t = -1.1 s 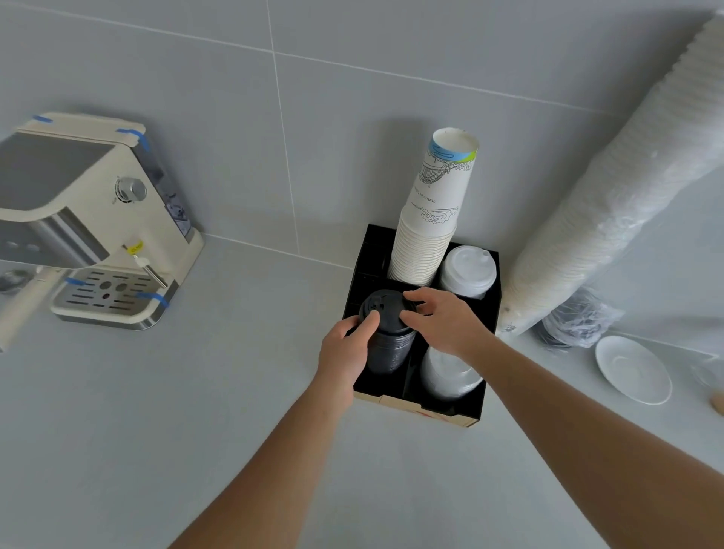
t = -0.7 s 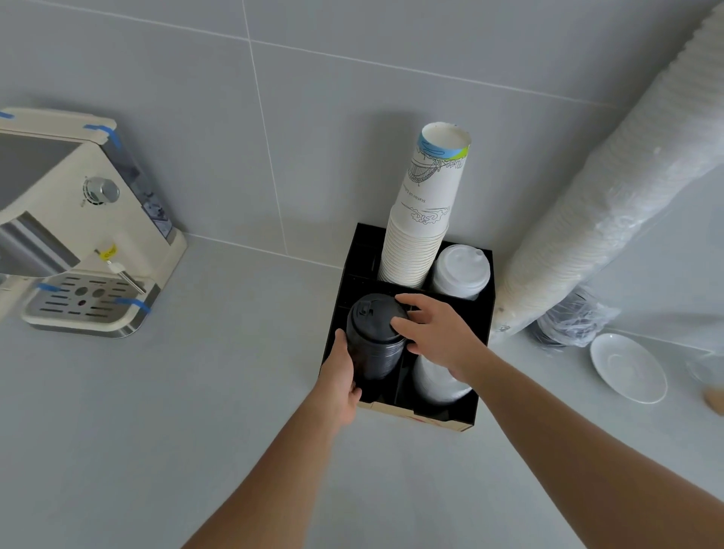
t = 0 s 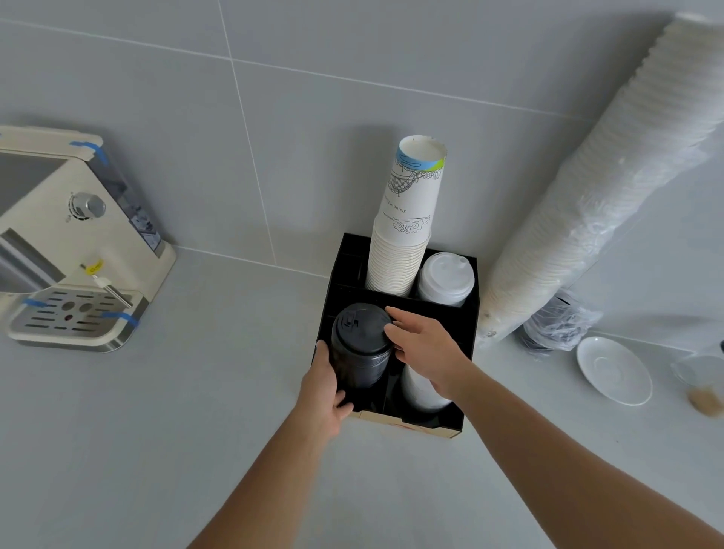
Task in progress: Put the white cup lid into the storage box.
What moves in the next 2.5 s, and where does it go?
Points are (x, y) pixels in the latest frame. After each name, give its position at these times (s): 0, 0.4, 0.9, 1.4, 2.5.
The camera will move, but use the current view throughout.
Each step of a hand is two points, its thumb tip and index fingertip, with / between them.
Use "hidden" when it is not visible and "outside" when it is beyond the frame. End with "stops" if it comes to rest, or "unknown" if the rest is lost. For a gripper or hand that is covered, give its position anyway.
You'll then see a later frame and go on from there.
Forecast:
left hand: (326, 340)/(333, 359) (305, 351)/(326, 363) (452, 274)/(454, 291) (466, 282)/(454, 288) (457, 274)/(446, 285)
right hand: (384, 329)/(375, 311) (440, 320)/(441, 327) (479, 300)/(472, 298) (472, 289)/(477, 300) (469, 287)/(463, 297)

